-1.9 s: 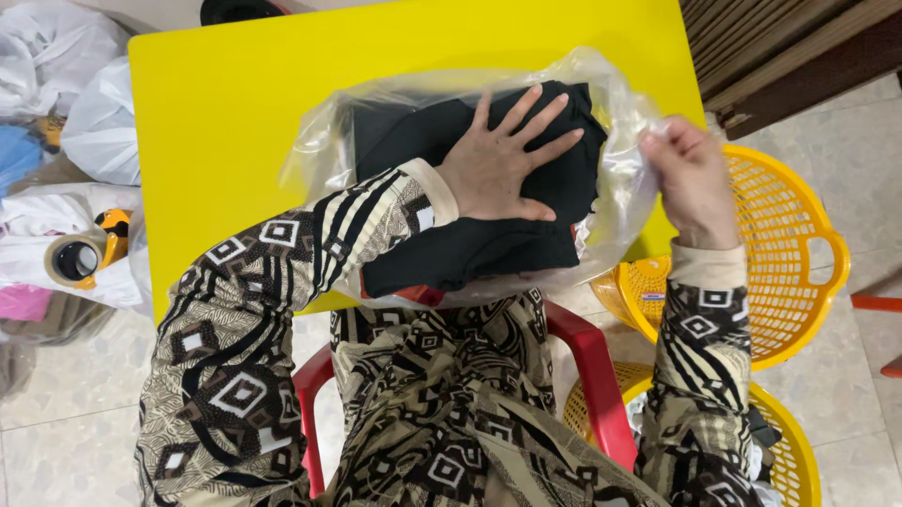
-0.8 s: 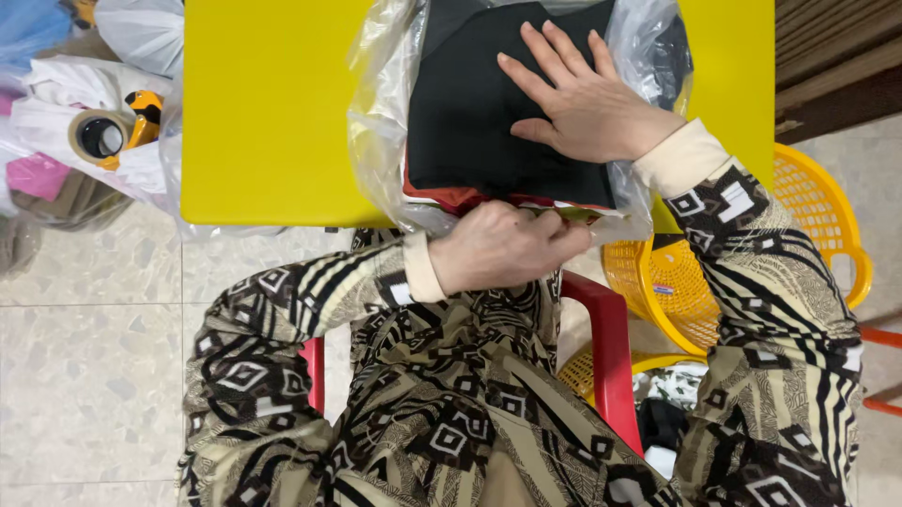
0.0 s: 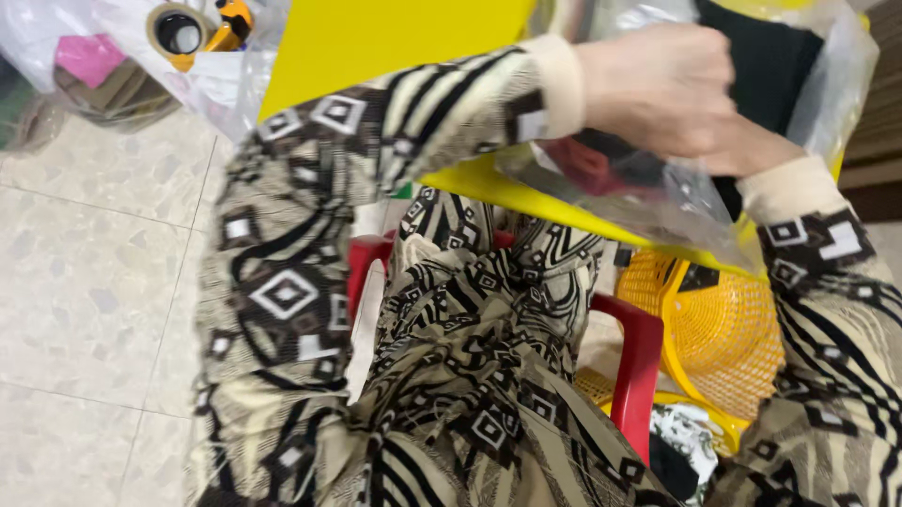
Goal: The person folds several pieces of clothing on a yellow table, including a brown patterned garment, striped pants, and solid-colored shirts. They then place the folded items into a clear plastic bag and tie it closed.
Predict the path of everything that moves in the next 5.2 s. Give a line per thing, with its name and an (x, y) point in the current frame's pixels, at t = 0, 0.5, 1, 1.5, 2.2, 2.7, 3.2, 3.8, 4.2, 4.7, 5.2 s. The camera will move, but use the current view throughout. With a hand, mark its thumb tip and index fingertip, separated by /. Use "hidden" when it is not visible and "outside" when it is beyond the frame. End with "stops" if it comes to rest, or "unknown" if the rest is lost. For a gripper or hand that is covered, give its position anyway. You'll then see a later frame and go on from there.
clear plastic bag: (684, 127) (646, 80) (646, 80) (627, 118) (641, 110) (679, 89) (673, 105) (676, 95) (728, 55) (655, 81) (627, 97)
white paper note: hidden hidden hidden outside (656, 108) (640, 108) (657, 107) stops
stack of folded clothes: (684, 99) (653, 85) (645, 104) (623, 129) stops
left hand: (693, 130)/(676, 116) (473, 25)/(478, 23) (457, 65)/(455, 66) outside (609, 166)/(666, 126) (598, 178)/(663, 144) outside outside (553, 9)/outside (591, 219)/(604, 157) (603, 189)/(612, 140)
right hand: (644, 150)/(627, 102) (599, 152)/(583, 104) (599, 170)/(595, 127) (716, 152)/(828, 97) (787, 157)/(808, 129) (868, 138)/outside (868, 146)/(901, 163) outside unknown

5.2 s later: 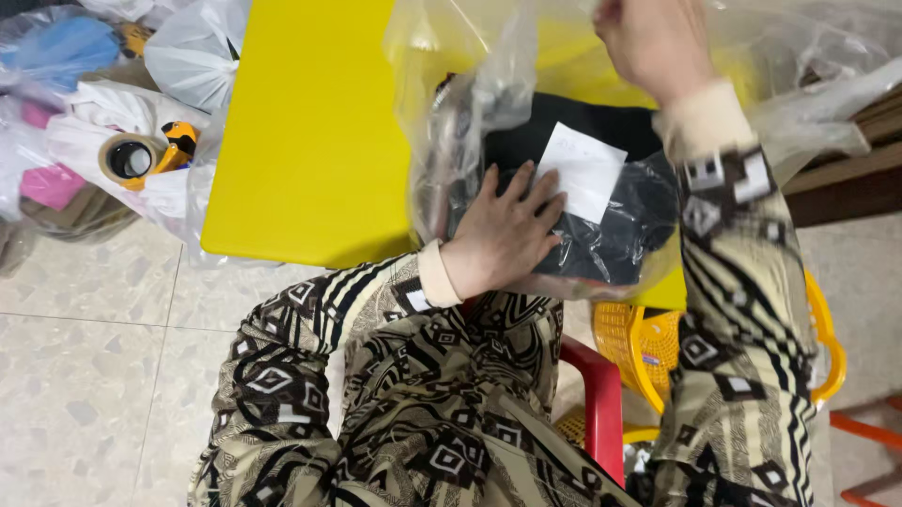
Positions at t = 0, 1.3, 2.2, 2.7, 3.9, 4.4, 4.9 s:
clear plastic bag: (564, 155) (567, 172) (591, 187) (583, 185) (553, 198) (558, 196) (566, 192)
left hand: (557, 237)/(559, 190) (459, 143)/outside (562, 200)/(581, 133) (540, 169)/(554, 149) (530, 153)/(573, 116) (548, 133)/(580, 96) (553, 160)/(593, 151)
right hand: (601, 15)/(602, 12) (540, 242)/(552, 200) (530, 255)/(558, 208) (710, 222)/(775, 186) (579, 110)/(587, 103) (608, 145)/(585, 138) (626, 92)/(633, 69)

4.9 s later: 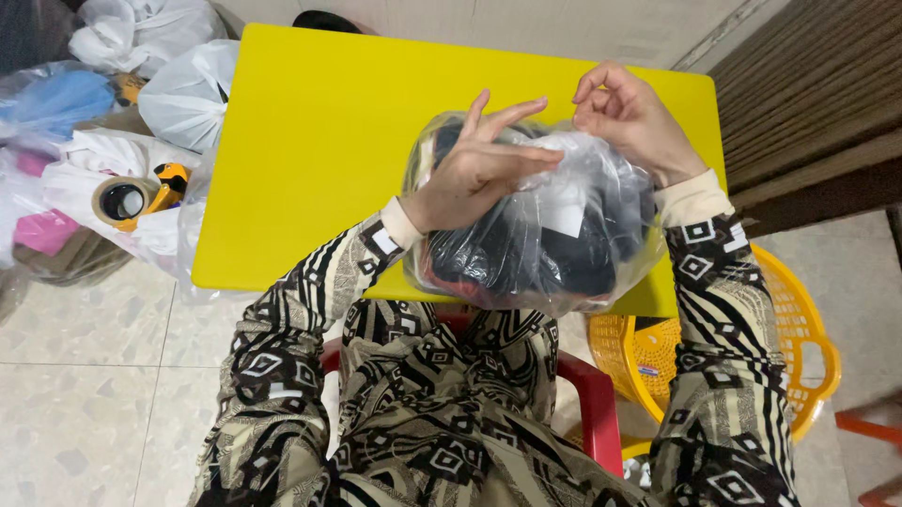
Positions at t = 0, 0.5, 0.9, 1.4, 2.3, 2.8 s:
left hand: (519, 182)/(552, 171) (491, 275)/(501, 275) (464, 232)/(535, 193) (495, 218)/(556, 203) (511, 188)/(509, 187) (540, 157)/(539, 156)
right hand: (580, 120)/(583, 100) (566, 119)/(574, 108) (538, 183)/(528, 128) (573, 132)/(587, 92) (582, 139)/(602, 133) (592, 189)/(596, 177)

